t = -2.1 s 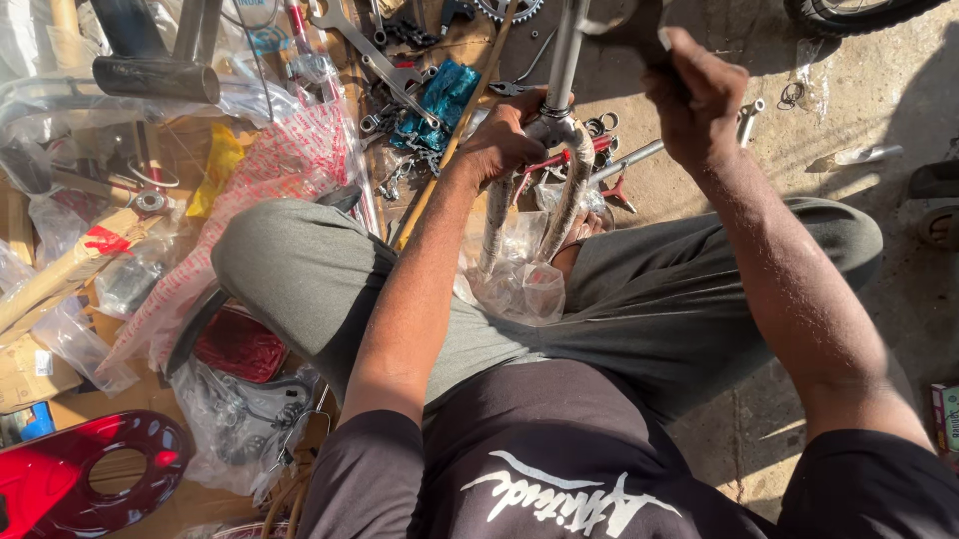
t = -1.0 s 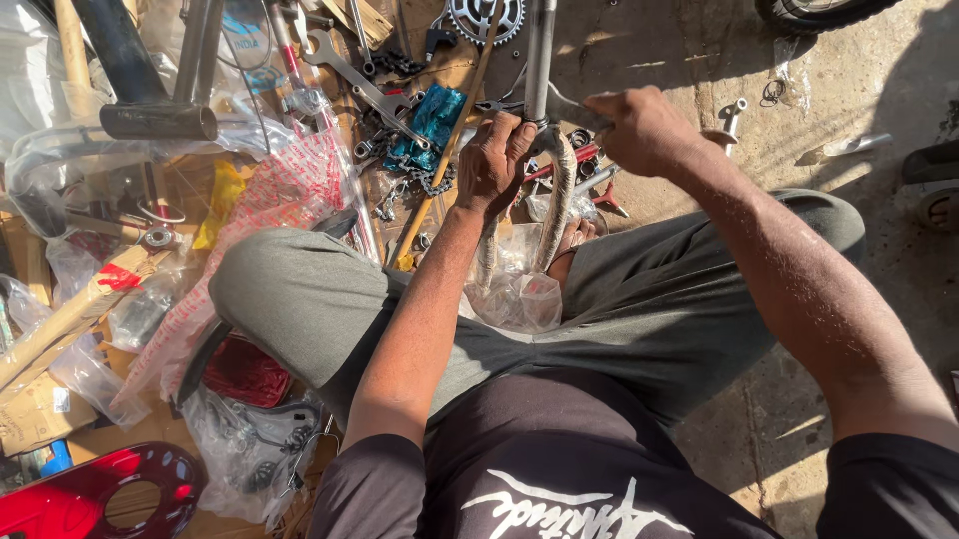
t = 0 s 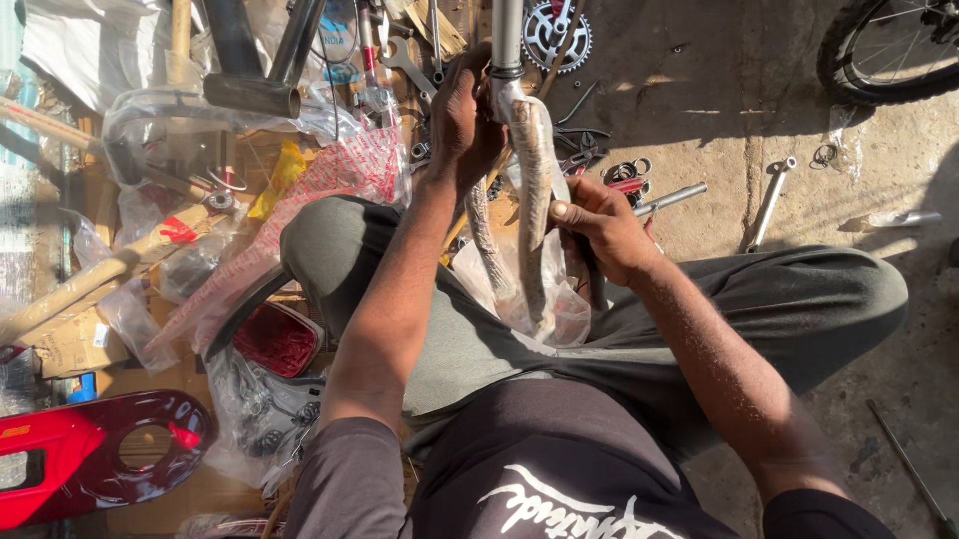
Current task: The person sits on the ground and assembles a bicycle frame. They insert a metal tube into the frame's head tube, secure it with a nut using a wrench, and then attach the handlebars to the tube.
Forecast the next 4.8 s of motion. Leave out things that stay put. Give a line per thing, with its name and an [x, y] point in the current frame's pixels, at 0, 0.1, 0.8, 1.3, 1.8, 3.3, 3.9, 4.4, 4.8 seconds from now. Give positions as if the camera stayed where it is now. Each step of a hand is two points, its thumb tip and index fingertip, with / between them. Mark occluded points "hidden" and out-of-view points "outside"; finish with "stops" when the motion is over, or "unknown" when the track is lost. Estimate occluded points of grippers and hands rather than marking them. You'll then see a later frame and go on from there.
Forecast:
silver bicycle fork: [517, 135] [486, 146] [473, 143] [482, 136] [539, 155] [558, 168] [564, 162] [564, 104] [549, 98]
large flat open-ended wrench: [577, 225] [527, 208] [527, 195] [597, 173] [608, 159] [647, 164] [685, 91] [757, 119] [730, 127]
left hand: [511, 89]/[500, 49] [512, 83]/[486, 53] [503, 92]/[499, 71] [512, 78]/[503, 65] [511, 125]/[513, 98] [556, 163]/[565, 115] [548, 175]/[566, 119] [554, 116]/[537, 106] [545, 109]/[535, 83]
right hand: [556, 205]/[548, 198] [511, 217]/[510, 204] [533, 214]/[529, 177] [597, 189]/[593, 157] [589, 177]/[606, 141] [635, 162]/[608, 133] [682, 111]/[682, 85] [789, 65]/[788, 51] [732, 95]/[736, 76]

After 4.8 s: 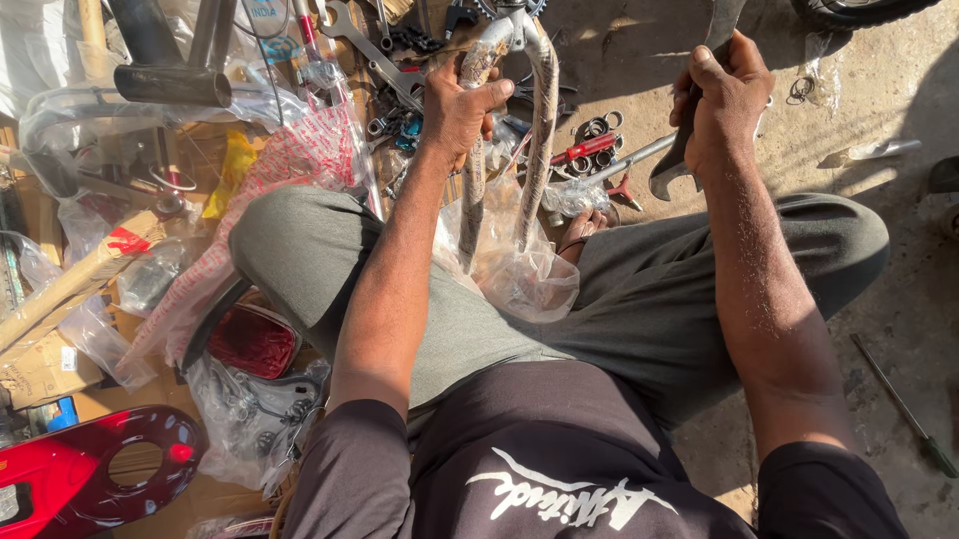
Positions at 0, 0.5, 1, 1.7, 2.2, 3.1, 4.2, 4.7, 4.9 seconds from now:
silver bicycle fork: [509, 75] [505, 82] [453, 109] [405, 116] [517, 134] [517, 95] [515, 102] [520, 107] [531, 107]
large flat open-ended wrench: [698, 90] [579, 158] [520, 159] [458, 174] [581, 88] [608, 98] [656, 180] stops
left hand: [506, 87]/[494, 59] [467, 104]/[474, 85] [437, 66]/[448, 56] [463, 58]/[468, 59] [490, 100]/[477, 81] [480, 107]/[468, 86] [513, 119]/[496, 96] [519, 86]/[497, 125] [520, 93]/[514, 110]
right hand: [698, 55]/[701, 35] [578, 130]/[559, 122] [496, 182]/[509, 162] [439, 197]/[444, 183] [573, 104]/[565, 56] [614, 110]/[614, 109] [583, 170]/[584, 171] [631, 1]/outside unknown

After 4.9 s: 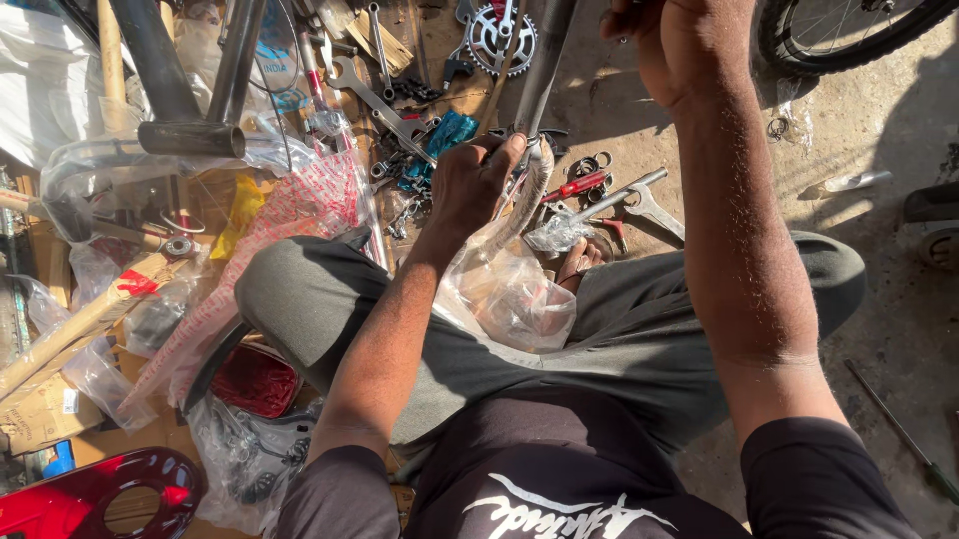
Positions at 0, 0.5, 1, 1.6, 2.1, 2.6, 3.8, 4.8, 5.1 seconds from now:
silver bicycle fork: [527, 153] [531, 161] [535, 165] [529, 169] [516, 157] [573, 124] [568, 143] [586, 131] [586, 131]
dark grey bicycle frame: [192, 114] [192, 114] [192, 114] [192, 114] [192, 114] [192, 114] [268, 143] [435, 104] [435, 104]
metal bearing ring: [596, 55] [563, 44] [530, 147] [528, 144] [515, 125] [529, 113] [527, 136] [544, 120] [544, 120]
left hand: [517, 141]/[511, 155] [505, 144]/[502, 167] [505, 146]/[510, 158] [504, 143]/[508, 161] [474, 132]/[489, 131] [473, 163]/[466, 156] [284, 146]/[288, 155] [472, 183]/[455, 167] [511, 203]/[498, 189]

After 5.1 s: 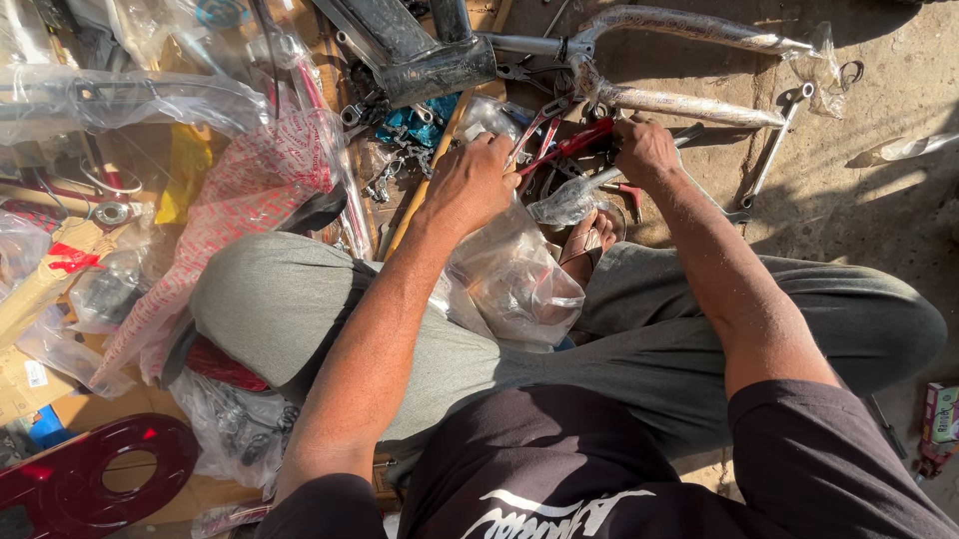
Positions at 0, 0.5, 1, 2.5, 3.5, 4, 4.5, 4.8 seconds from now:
dark grey bicycle frame: [423, 51] [423, 51] [423, 51] [423, 51] [423, 71] [427, 71] [423, 76] [421, 68]
black headset cup: hidden hidden [552, 141] [514, 159] [387, 105] [389, 104] [377, 100] [375, 93]
left hand: [517, 174]/[502, 154] [508, 170]/[498, 156] [525, 167]/[516, 155] [520, 157]/[516, 147] [399, 110]/[397, 117] [399, 101]/[388, 90] [330, 77]/[384, 59] [337, 79]/[371, 60]
right hand: [628, 141]/[611, 135] [595, 156]/[588, 144] [571, 142]/[561, 139] [578, 155]/[577, 148] [487, 92]/[495, 49] [502, 60]/[501, 46] [762, 32]/[748, 45] outside

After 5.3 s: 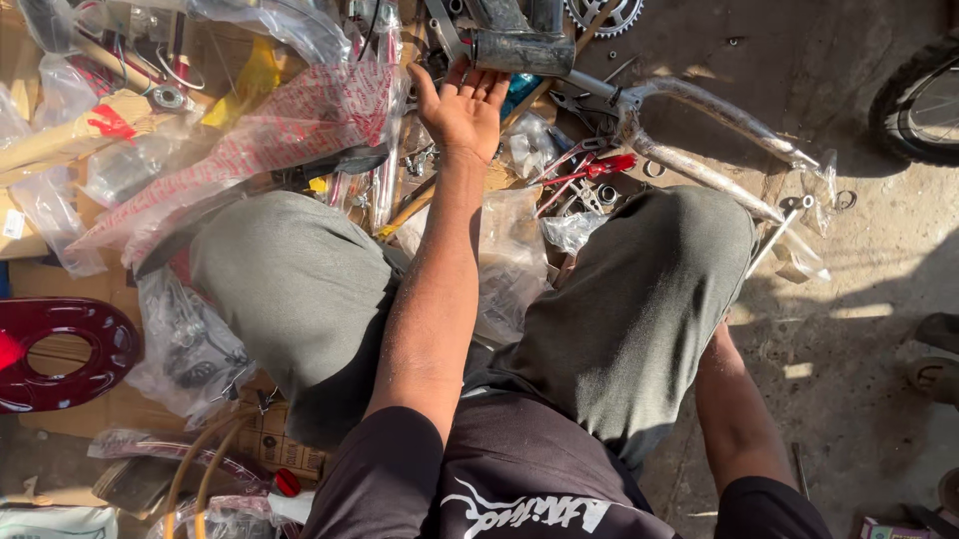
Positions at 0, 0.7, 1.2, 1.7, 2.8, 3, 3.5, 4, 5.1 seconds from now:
large flat open-ended wrench: [625, 162] [495, 32] [493, 5] [494, 30] outside [477, 15] [627, 67] [635, 154] [457, 175]
dark grey bicycle frame: [517, 37] [548, 21] [581, 20] [600, 19] [608, 36] [588, 34] [563, 34] [519, 39] [553, 43]
black headset cup: [470, 46] [527, 56] [564, 63] [582, 55] [588, 67] [573, 66] [531, 66] hidden [519, 71]
left hand: [410, 71]/[467, 50] [483, 89]/[544, 53] [504, 87]/[568, 54] [521, 91]/[581, 55] [645, 79]/[639, 62] [632, 77]/[625, 60] [513, 52]/[532, 52] [494, 49]/[494, 55] outside
right hand: [692, 273]/[691, 259] [548, 31]/outside [559, 8]/[557, 18] [530, 12]/outside outside [556, 42]/[556, 27] [594, 172]/[614, 131] [585, 184]/[586, 181] [465, 220]/[476, 193]

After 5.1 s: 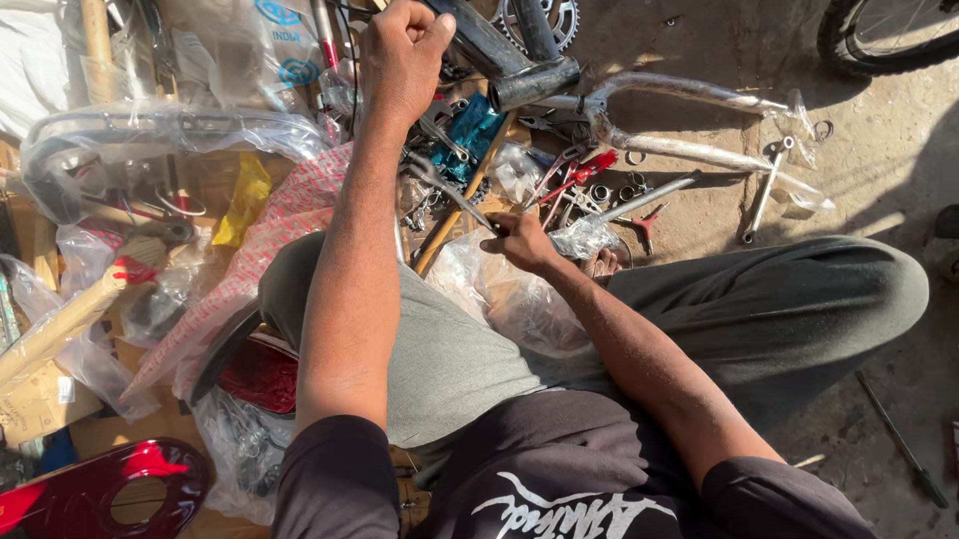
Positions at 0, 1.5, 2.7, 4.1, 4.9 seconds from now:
large flat open-ended wrench: [468, 207] [476, 219] [476, 219] [478, 227] [614, 98]
dark grey bicycle frame: [517, 60] [463, 52] [480, 52] [463, 57] [471, 52]
black headset cup: [494, 94] hidden [449, 93] hidden hidden
black headset cup: hidden [569, 179] [539, 70] [524, 65] [526, 70]
left hand: [453, 19]/[436, 30] [430, 56]/[425, 74] [448, 59]/[439, 72] [455, 54]/[461, 66] [447, 44]/[455, 51]
right hand: [485, 246]/[487, 218] [564, 198]/[560, 185] [537, 61]/[537, 48] [490, 240]/[487, 235] [591, 121]/[585, 120]

